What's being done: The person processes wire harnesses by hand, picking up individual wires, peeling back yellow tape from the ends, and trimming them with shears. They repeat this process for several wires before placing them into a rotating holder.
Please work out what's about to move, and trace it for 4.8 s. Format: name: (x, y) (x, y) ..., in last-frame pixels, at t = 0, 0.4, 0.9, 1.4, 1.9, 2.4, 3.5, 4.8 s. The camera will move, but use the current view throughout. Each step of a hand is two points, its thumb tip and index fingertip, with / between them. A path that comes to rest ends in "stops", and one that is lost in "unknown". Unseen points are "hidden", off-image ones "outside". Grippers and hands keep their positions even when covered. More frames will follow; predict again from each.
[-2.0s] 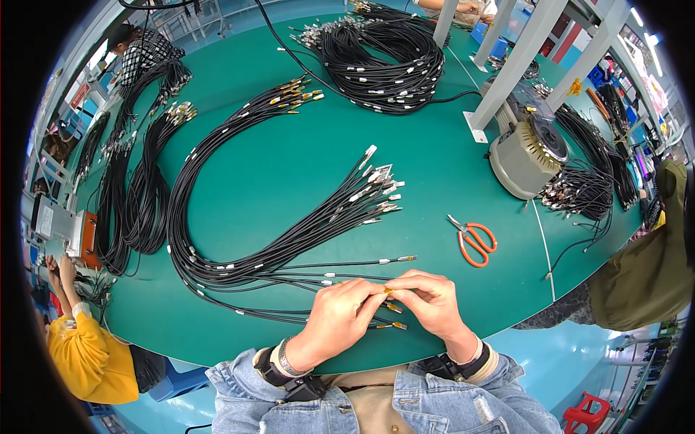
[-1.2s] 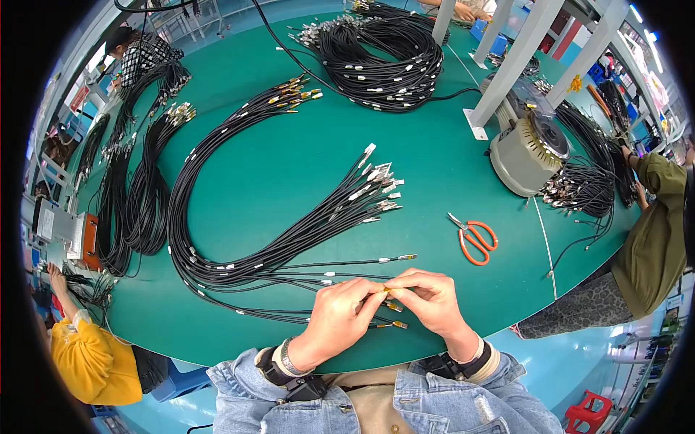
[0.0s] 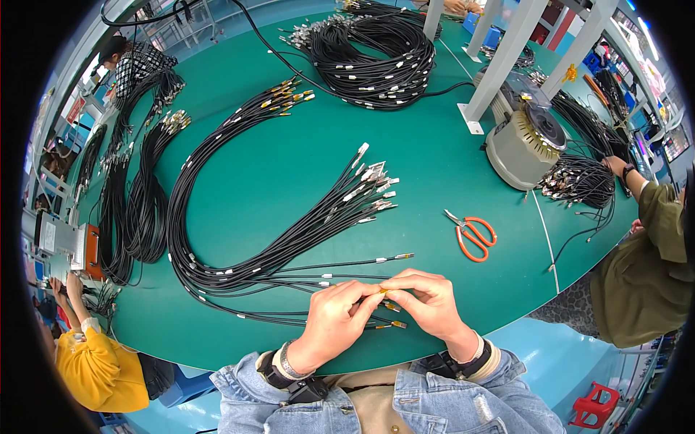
black cable with metal connector: (325, 284) (325, 285) (323, 284) (324, 285) (306, 278) (328, 272) stops
piece of yellow tape: (383, 291) (383, 291) (384, 289) (381, 292) (403, 275) stops
left hand: (379, 297)/(377, 292) (381, 298)/(378, 292) (374, 293)/(377, 288) (378, 300)/(375, 294) (375, 291)/(373, 283) (323, 246)/(326, 235) (272, 238)/(267, 238) (307, 304)/(299, 289)
right hand: (390, 296)/(381, 283) (390, 295)/(382, 285) (390, 294)/(383, 280) (385, 301)/(382, 283) (440, 260)/(433, 251) (438, 240)/(430, 233) (411, 239)/(404, 236) (389, 271)/(381, 275)

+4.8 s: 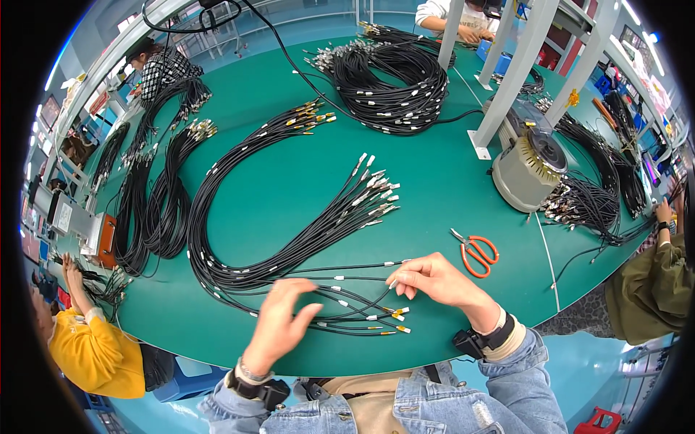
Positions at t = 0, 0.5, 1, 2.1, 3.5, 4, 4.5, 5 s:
black cable with metal connector: (369, 305) (371, 298) (379, 294) (363, 286) (359, 299) stops
piece of yellow tape: hidden hidden hidden (550, 177) (382, 281) stops
left hand: (317, 307)/(312, 291) (392, 294)/(383, 291) (387, 292)/(384, 279) (377, 287)/(377, 281) (376, 291)/(376, 288) (375, 291)/(374, 287) unknown
right hand: (396, 280)/(388, 284) (399, 273)/(398, 275) (403, 267)/(407, 275) (555, 177)/(552, 181) (383, 291)/(385, 290) stops

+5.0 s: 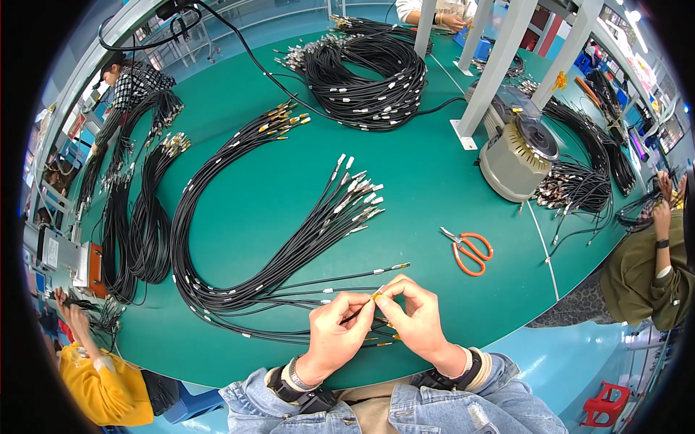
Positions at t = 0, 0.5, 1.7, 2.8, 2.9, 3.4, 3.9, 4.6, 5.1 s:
black cable with metal connector: (352, 315) (353, 317) (349, 312) (348, 313) (347, 313) (349, 313) (342, 307) (345, 307) (335, 302)
piece of yellow tape: (376, 295) (377, 295) (372, 294) (372, 296) (371, 295) (372, 297) (384, 296) (563, 90) (560, 90)
left hand: (370, 306)/(368, 303) (364, 302)/(367, 292) (361, 302)/(359, 291) (361, 301)/(361, 293) (361, 300)/(360, 292) (360, 299)/(360, 293) (357, 296)/(353, 285) (356, 300)/(354, 290) (345, 295)/(343, 285)
right hand: (378, 302)/(381, 303) (378, 301)/(377, 300) (377, 303)/(373, 298) (379, 304)/(382, 300) (378, 304)/(382, 300) (379, 306)/(384, 303) (387, 302)/(392, 299) (565, 90)/(563, 93) (562, 94)/(561, 97)

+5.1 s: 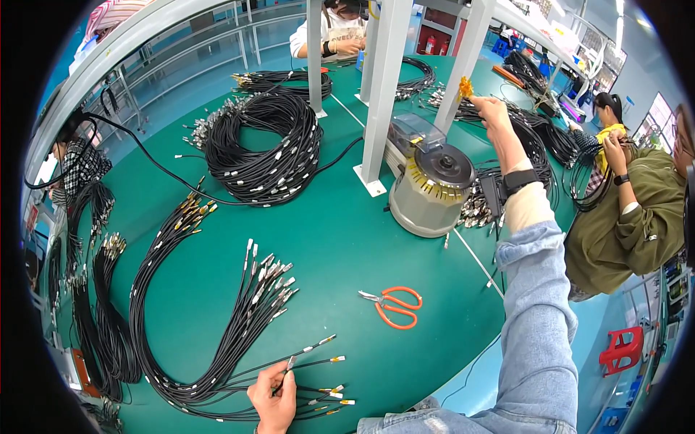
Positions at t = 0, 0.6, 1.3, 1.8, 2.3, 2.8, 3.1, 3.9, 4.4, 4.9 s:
black cable with metal connector: (279, 383) (290, 387) (286, 387) (288, 392) (290, 397) (290, 395) (295, 392) (294, 399) stops
piece of yellow tape: (468, 95) (486, 97) (464, 93) stops
piece of yellow tape: hidden hidden hidden hidden (454, 192) (452, 193) (337, 368) (308, 380) stops
right hand: (472, 98)/(472, 102) (484, 100)/(483, 102) (471, 96)/(469, 94) (486, 142)/(481, 141) (459, 190)/(457, 196) (460, 197)/(459, 203) (343, 372)/(346, 372) (313, 386)/(315, 384) stops

